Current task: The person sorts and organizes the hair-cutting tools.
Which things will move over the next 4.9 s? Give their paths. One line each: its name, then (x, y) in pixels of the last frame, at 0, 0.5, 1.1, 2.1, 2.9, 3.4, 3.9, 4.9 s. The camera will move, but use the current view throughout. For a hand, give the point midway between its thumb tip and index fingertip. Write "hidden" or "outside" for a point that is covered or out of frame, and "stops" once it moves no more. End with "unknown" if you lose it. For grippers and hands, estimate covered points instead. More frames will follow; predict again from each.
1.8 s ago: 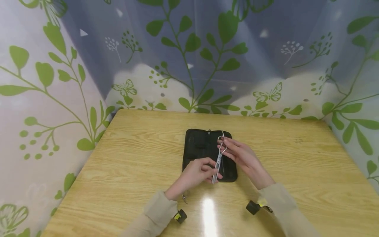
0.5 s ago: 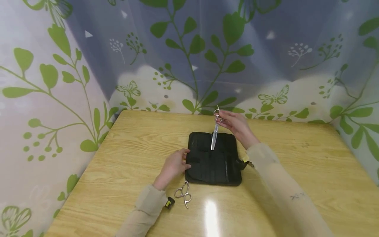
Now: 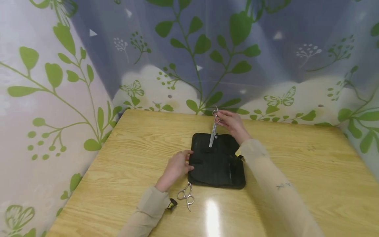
silver thinning shears: (214, 127) (210, 131) (208, 143) (208, 149) (208, 155) stops
right hand: (216, 113) (209, 119) (206, 126) (205, 132) (208, 141) (209, 144) (209, 145) (233, 160)

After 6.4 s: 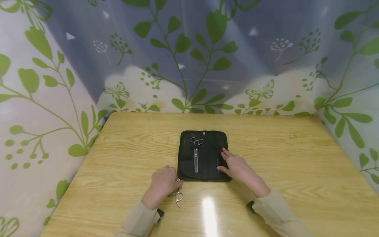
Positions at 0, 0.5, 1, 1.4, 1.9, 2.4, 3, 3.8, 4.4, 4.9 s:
silver hair-cutting scissors: (178, 180) (173, 175) (168, 168) (187, 162) (206, 169) (209, 170) (186, 163) (183, 179) (185, 172) (185, 170)
left hand: (178, 181) (171, 177) (169, 169) (188, 164) (204, 172) (202, 178) (184, 171) (179, 183) (182, 182) (181, 178)
right hand: (218, 158) (218, 158) (218, 158) (209, 150) (210, 152) (211, 151) (215, 155) (214, 162) stops

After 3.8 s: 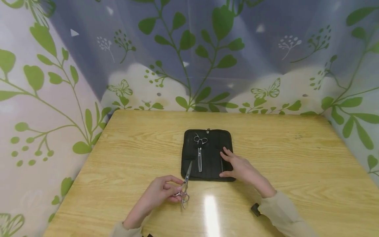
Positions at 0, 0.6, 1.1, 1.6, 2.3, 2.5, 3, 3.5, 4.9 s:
silver hair-cutting scissors: (187, 178) (189, 171) (188, 169) (188, 168) (190, 165) (190, 164) stops
left hand: (183, 183) (186, 181) (185, 178) (184, 178) (186, 176) (187, 175) (186, 172) (187, 172) (193, 174)

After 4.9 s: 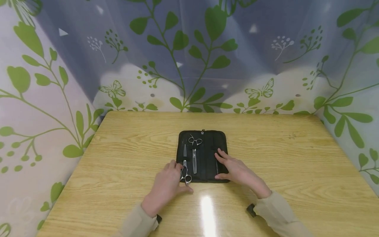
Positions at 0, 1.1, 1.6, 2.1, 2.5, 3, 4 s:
silver hair-cutting scissors: (185, 163) (185, 162) (185, 159) (184, 158) stops
left hand: (188, 176) (188, 174) (188, 172) (187, 170) (185, 168) (186, 167) (184, 158)

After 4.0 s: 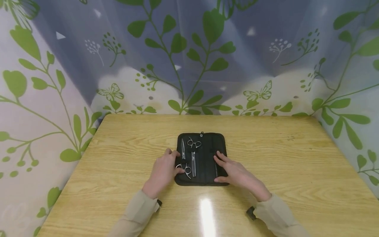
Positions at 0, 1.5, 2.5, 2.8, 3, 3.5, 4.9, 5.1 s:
silver hair-cutting scissors: (184, 158) (181, 155) (181, 155) (182, 150) (183, 150) (184, 149) hidden hidden
black zippered tool case: (201, 159) (202, 159) (198, 162) (198, 162) (199, 162) (201, 162) (208, 170) (210, 171)
left hand: (182, 161) (175, 174) (176, 154) (178, 158) (178, 157) (180, 159) (202, 166) (205, 172)
right hand: (213, 165) (220, 154) (202, 173) (200, 178) (200, 179) (218, 154) (228, 154) (228, 156)

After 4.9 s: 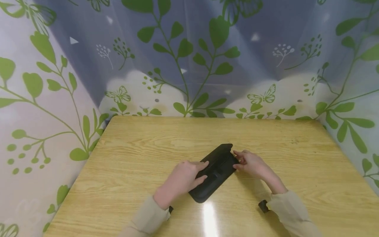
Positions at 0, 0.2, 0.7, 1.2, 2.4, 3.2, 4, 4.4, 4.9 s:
black zippered tool case: (212, 171) (214, 172) (213, 173) (207, 167) (206, 160) stops
left hand: (206, 166) (209, 172) (211, 185) (200, 175) (208, 159) unknown
right hand: (232, 156) (232, 157) (229, 158) (229, 155) (234, 150) (235, 154) (238, 157) (238, 161) (237, 166)

